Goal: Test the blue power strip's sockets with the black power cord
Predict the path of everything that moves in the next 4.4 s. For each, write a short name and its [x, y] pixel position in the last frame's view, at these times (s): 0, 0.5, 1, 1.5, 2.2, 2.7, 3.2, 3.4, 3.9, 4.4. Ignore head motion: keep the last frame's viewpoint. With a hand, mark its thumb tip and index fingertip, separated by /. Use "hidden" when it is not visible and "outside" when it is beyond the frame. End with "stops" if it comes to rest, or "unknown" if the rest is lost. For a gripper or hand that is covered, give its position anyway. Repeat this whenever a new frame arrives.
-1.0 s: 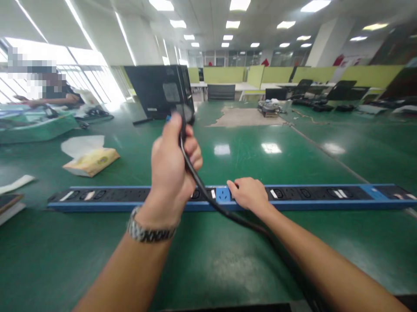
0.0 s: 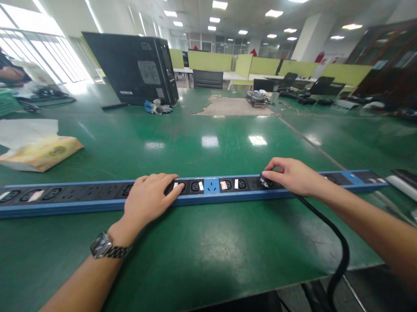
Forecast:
black power cord with plug: [319, 215] [304, 230] [302, 236] [299, 238] [291, 232] [287, 229] [381, 161] [351, 227] [359, 229] [357, 234]
left hand: [182, 185]/[178, 178] [181, 184]/[178, 178] [182, 184]/[177, 179] [196, 184]/[192, 180] [248, 199]/[248, 176] stops
right hand: [262, 174]/[265, 176] [251, 175]/[257, 174] [253, 174]/[260, 177] [249, 178]/[261, 178] [253, 178]/[265, 190] [254, 179]/[267, 191] [339, 77]/[345, 109] [311, 161]/[321, 177] [314, 170]/[315, 175] [308, 176]/[307, 178]

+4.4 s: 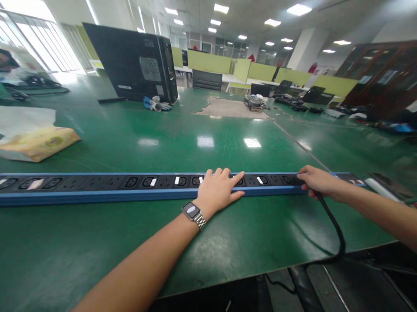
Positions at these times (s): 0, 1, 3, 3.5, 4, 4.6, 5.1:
black power cord with plug: [337, 226] [390, 233] hidden [352, 256] outside [345, 257] [369, 246]
left hand: [244, 193]/[243, 174] [256, 193]/[259, 174] stops
right hand: [297, 175]/[297, 177] [357, 121]/[376, 132] unknown

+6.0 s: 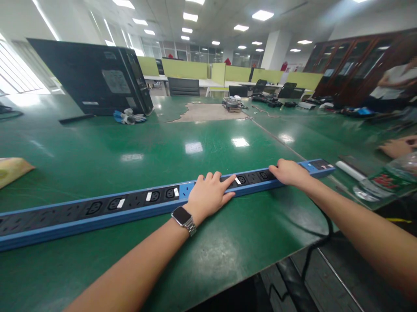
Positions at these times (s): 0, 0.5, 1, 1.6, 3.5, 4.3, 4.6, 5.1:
black power cord with plug: [329, 225] [330, 205] [269, 220] [269, 227] [252, 227] [212, 262] [211, 254] [207, 254]
left hand: [234, 194]/[235, 176] [234, 194]/[235, 176] [226, 190]/[222, 171] [247, 201]/[250, 203] [182, 149]/[192, 163] [189, 188]/[195, 205] [189, 199]/[195, 206] [192, 191]/[198, 198]
right hand: [272, 167]/[279, 172] [275, 143]/[280, 153] [221, 174]/[233, 189] [220, 174]/[231, 177] [226, 166]/[233, 174] [184, 161]/[193, 167] [155, 181]/[172, 181] [184, 172]/[194, 181]

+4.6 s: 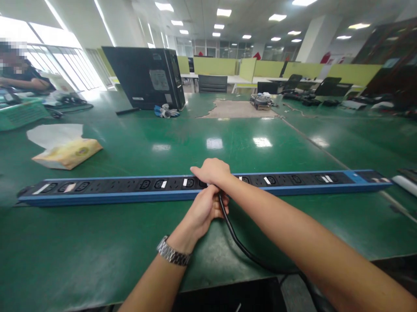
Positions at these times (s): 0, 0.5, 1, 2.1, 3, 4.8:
black power cord with plug: [237, 242] [236, 240] [227, 175] [176, 243] [191, 247] [168, 195]
left hand: [220, 189]/[226, 196] [224, 181]/[228, 189] [155, 104]/[180, 127] [173, 185]/[174, 198] [174, 181]/[175, 195] [88, 114]/[112, 140]
right hand: [190, 169]/[202, 171] [215, 163]/[221, 174] [218, 165]/[224, 174] [150, 175]/[162, 177] [187, 172]/[196, 180] [186, 173]/[196, 182]

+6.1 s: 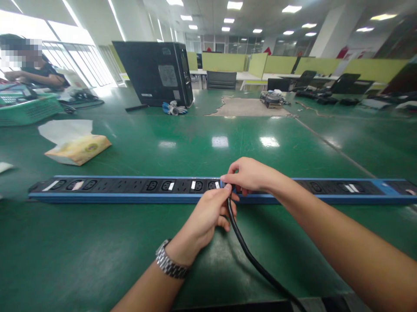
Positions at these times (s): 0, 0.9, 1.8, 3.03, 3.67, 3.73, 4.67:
black power cord with plug: [246, 250] [245, 250] [247, 246] [337, 178] [311, 244] [313, 243] [304, 246]
left hand: [236, 184]/[238, 198] [237, 181]/[236, 197] [210, 171]/[209, 178] [216, 177]/[212, 183] [216, 175]/[211, 182] [215, 175]/[211, 181] [254, 201]/[257, 181]
right hand: [222, 179]/[230, 188] [223, 177]/[232, 189] [221, 177]/[225, 176] [282, 88]/[263, 144] [269, 181]/[282, 194] stops

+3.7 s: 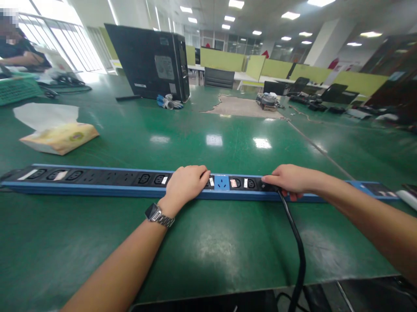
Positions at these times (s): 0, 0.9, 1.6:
black power cord with plug: [298, 237] [289, 241] [287, 236]
left hand: [209, 172]/[204, 178] [245, 198]/[249, 179] [245, 198]/[250, 178]

